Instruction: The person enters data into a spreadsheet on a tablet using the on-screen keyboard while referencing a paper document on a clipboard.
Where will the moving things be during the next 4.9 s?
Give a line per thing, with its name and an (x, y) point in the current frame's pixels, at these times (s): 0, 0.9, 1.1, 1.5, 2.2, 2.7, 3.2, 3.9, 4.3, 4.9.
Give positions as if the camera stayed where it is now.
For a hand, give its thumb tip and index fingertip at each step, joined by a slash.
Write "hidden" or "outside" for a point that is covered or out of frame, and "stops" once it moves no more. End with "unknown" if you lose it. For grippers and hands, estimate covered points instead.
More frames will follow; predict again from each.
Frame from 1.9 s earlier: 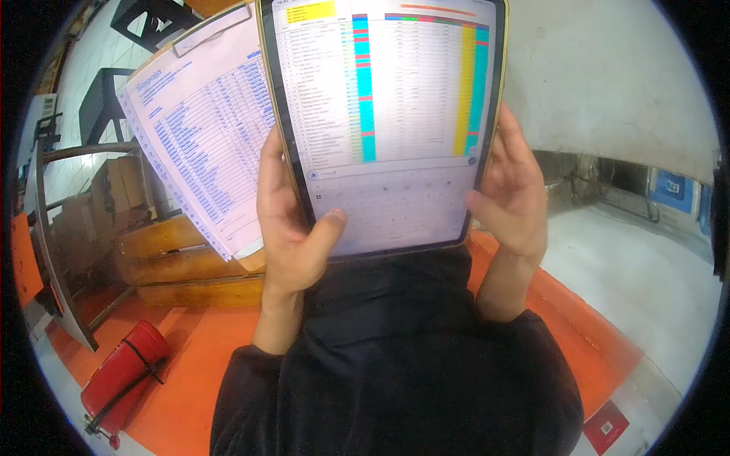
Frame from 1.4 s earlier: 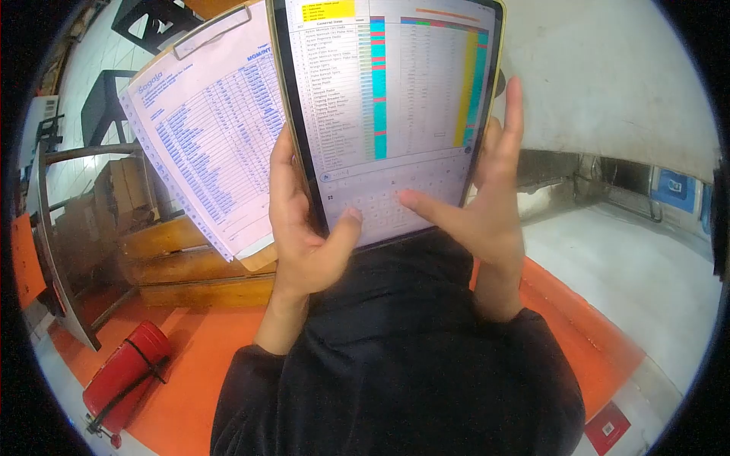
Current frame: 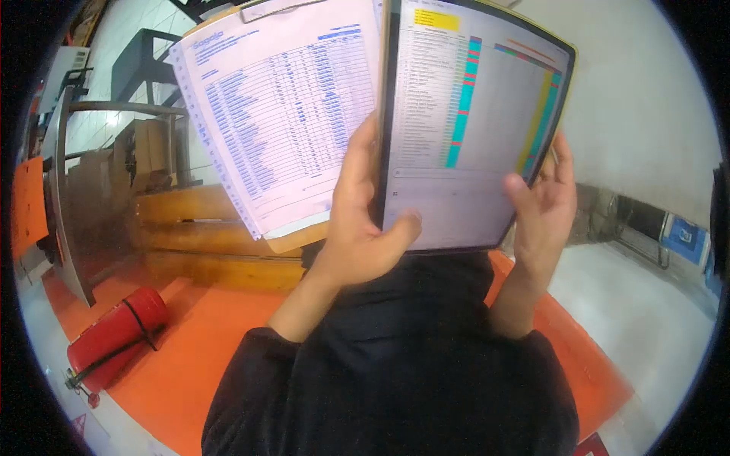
tablet in a yellowish case: (470, 131) (465, 116) (455, 117) (458, 124) (466, 133) (471, 135) (470, 125) (469, 123) (463, 127) (472, 126)
right hand: (513, 170)/(550, 126) (510, 179)/(542, 127) (511, 179)/(543, 127) (506, 180)/(545, 128) (497, 167)/(540, 127) (491, 167)/(538, 129) (510, 171)/(545, 135) (523, 190)/(552, 134) (517, 200)/(544, 140) (514, 199)/(535, 142)

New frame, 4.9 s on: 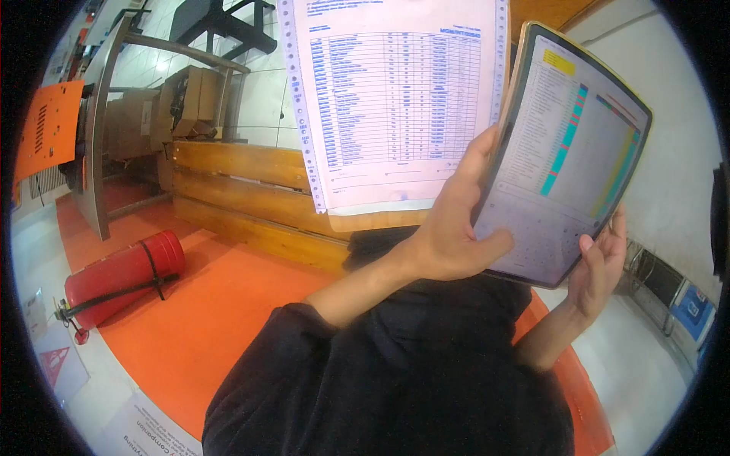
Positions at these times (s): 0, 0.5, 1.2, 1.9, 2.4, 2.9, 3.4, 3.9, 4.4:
tablet in a yellowish case: (562, 158) (565, 155) (564, 166) (561, 167) (569, 171) (563, 164) (558, 167) (558, 163) (576, 174)
right hand: (586, 236)/(608, 188) (590, 233)/(611, 187) (582, 246)/(618, 184) (586, 236)/(615, 190) (591, 212)/(607, 188) (580, 229)/(610, 180) (576, 236)/(607, 181) (575, 238)/(608, 180) (588, 217)/(609, 192)

